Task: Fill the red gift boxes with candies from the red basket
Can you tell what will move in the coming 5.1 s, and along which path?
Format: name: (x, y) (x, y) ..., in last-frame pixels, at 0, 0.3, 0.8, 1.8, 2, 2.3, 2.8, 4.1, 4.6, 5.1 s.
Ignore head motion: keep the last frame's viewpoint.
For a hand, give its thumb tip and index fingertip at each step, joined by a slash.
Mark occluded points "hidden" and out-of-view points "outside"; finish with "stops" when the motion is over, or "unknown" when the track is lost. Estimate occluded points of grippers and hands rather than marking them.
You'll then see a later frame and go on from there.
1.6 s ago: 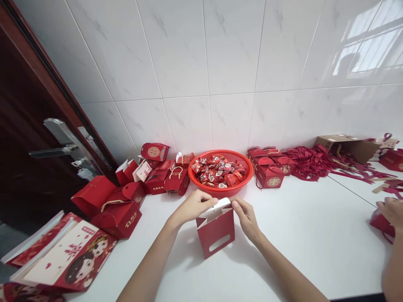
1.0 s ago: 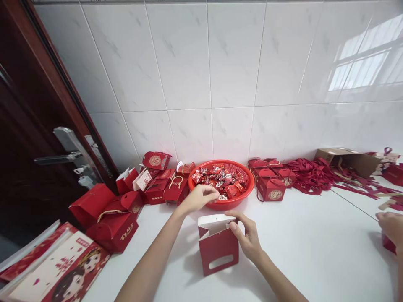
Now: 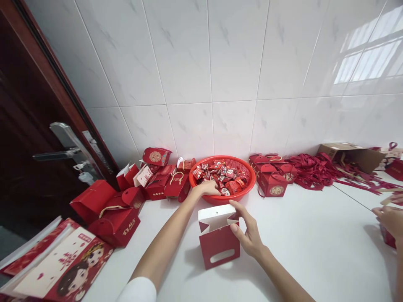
handful of red wrapped candies: hidden hidden hidden hidden hidden hidden (228, 179) (236, 175) (232, 174) (244, 174)
left hand: (219, 196)/(216, 197) (222, 197)/(216, 196) (222, 198)/(217, 197) (217, 182)/(220, 177) (218, 178)/(218, 173) (219, 175)/(217, 171) (219, 174)/(217, 172) (216, 183)/(219, 179) (219, 178)/(220, 179) (216, 180)/(221, 176)
right hand: (233, 222)/(230, 202) (236, 221)/(232, 201) (237, 223)/(233, 200) (238, 215)/(235, 197) (240, 210)/(238, 195) (239, 196)/(240, 186) (226, 180)/(231, 179) (232, 170)/(232, 172) (231, 170)/(230, 170) (242, 166)/(242, 168)

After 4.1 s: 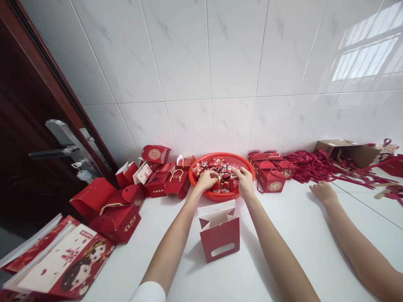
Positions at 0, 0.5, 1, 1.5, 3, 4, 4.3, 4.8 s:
red gift box with window: (220, 232) (220, 232) (220, 232) (220, 232) (219, 231) (217, 210) stops
handful of red wrapped candies: (236, 171) (232, 171) (243, 170) (241, 171) (238, 172) (216, 180) (216, 187) (216, 188)
left hand: (215, 180)/(219, 176) (219, 175)/(219, 176) (216, 177)/(220, 173) (226, 186)/(228, 179) (206, 207)/(215, 213) (213, 200)/(219, 191) (211, 206)/(216, 194) (209, 206)/(215, 188)
right hand: (232, 167)/(232, 168) (231, 166)/(230, 167) (242, 162)/(242, 164) (241, 165)/(242, 165) (234, 167)/(237, 166) (216, 179)/(218, 180) (220, 189)/(221, 190) (213, 187)/(225, 193)

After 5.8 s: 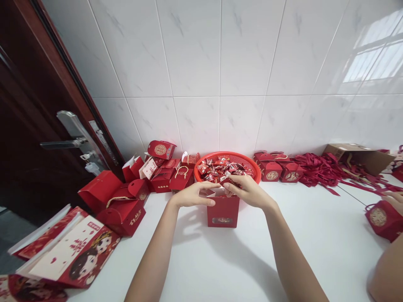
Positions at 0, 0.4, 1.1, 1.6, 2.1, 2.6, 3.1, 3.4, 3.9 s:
red gift box with window: (223, 209) (223, 209) (223, 209) (223, 208) (223, 210) (222, 209) (221, 209) (222, 208) (270, 195)
left hand: (217, 204)/(224, 186) (217, 204)/(224, 186) (216, 204)/(225, 186) (217, 198)/(222, 184) (217, 188)/(216, 187) (215, 191)/(214, 191) (217, 196)/(219, 187) (218, 197)/(219, 192) (222, 185)/(222, 185)
right hand: (225, 183)/(230, 194) (226, 179)/(233, 190) (221, 182)/(221, 185) (228, 184)/(225, 185) (231, 182)/(233, 186) (230, 187)/(237, 195) (228, 193)/(239, 198) (227, 194)/(240, 198) (283, 177)/(282, 180)

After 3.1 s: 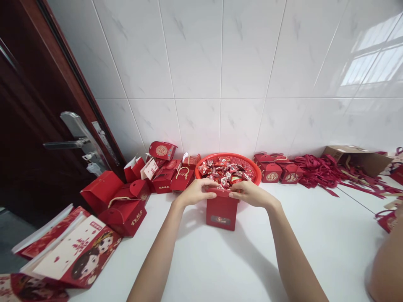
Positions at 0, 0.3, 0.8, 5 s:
red gift box with window: (222, 210) (223, 209) (271, 196) (300, 182)
cream and red cartoon couple gift box: (74, 251) (74, 251) (74, 251) (188, 194)
left hand: (218, 196)/(220, 188) (219, 198)/(220, 193) (223, 185)/(223, 186) (177, 195)/(171, 183)
right hand: (228, 194)/(239, 199) (228, 195)/(241, 199) (283, 178)/(281, 181) (229, 215)/(224, 212)

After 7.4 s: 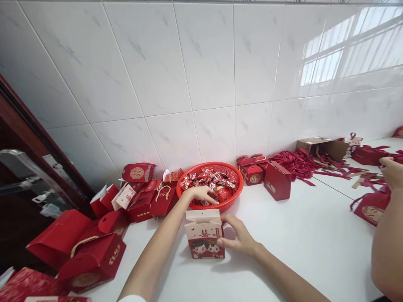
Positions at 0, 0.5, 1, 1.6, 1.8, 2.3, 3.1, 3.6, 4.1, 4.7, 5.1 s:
handful of red wrapped candies: hidden hidden hidden (221, 177) (225, 175) (226, 176) (222, 178) (222, 177) (223, 176) (230, 176) (230, 176)
left hand: (217, 206)/(217, 203) (217, 206)/(215, 205) (218, 203)/(220, 200) (215, 180)/(213, 176) (215, 179)/(211, 176) (203, 179)/(205, 174) (209, 179)/(209, 174) (215, 180)/(213, 175) (213, 178)/(213, 174) (209, 201)/(213, 198) (215, 203)/(213, 202)
right hand: (217, 240)/(216, 225) (218, 242)/(215, 225) (233, 202)/(229, 201) (218, 178)/(221, 177) (222, 175)/(226, 175) (221, 177)/(223, 173) (216, 181)/(220, 179) (218, 179)/(222, 179) (220, 177)/(222, 177) (227, 171)/(229, 172) (227, 172)/(228, 173)

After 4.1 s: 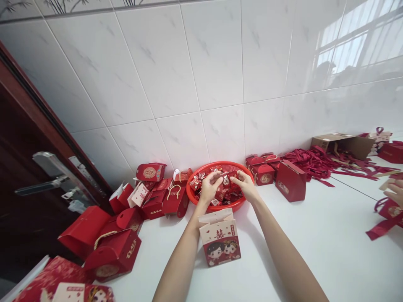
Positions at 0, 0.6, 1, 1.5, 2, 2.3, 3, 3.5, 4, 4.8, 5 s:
handful of red wrapped candies: (233, 175) (239, 176) (240, 176) (239, 177) (239, 175) (240, 177) (241, 177) (243, 176) (241, 176) (235, 177) (235, 177)
left hand: (223, 178)/(222, 173) (219, 200)/(222, 197) (224, 203)/(222, 201) (225, 205)/(229, 202) (226, 205)/(235, 198) (227, 206)/(236, 200) (231, 204)/(237, 199) (225, 184)/(225, 180) (218, 176)/(218, 176) unknown
right hand: (230, 177)/(231, 176) (236, 171)/(238, 172) (236, 171)/(238, 172) (235, 172)/(237, 172) (235, 172)/(237, 172) (235, 171)/(237, 172) (236, 171)/(238, 171) (239, 170)/(241, 171) (238, 169)/(240, 170) (231, 172)/(233, 173) (230, 172)/(232, 174)

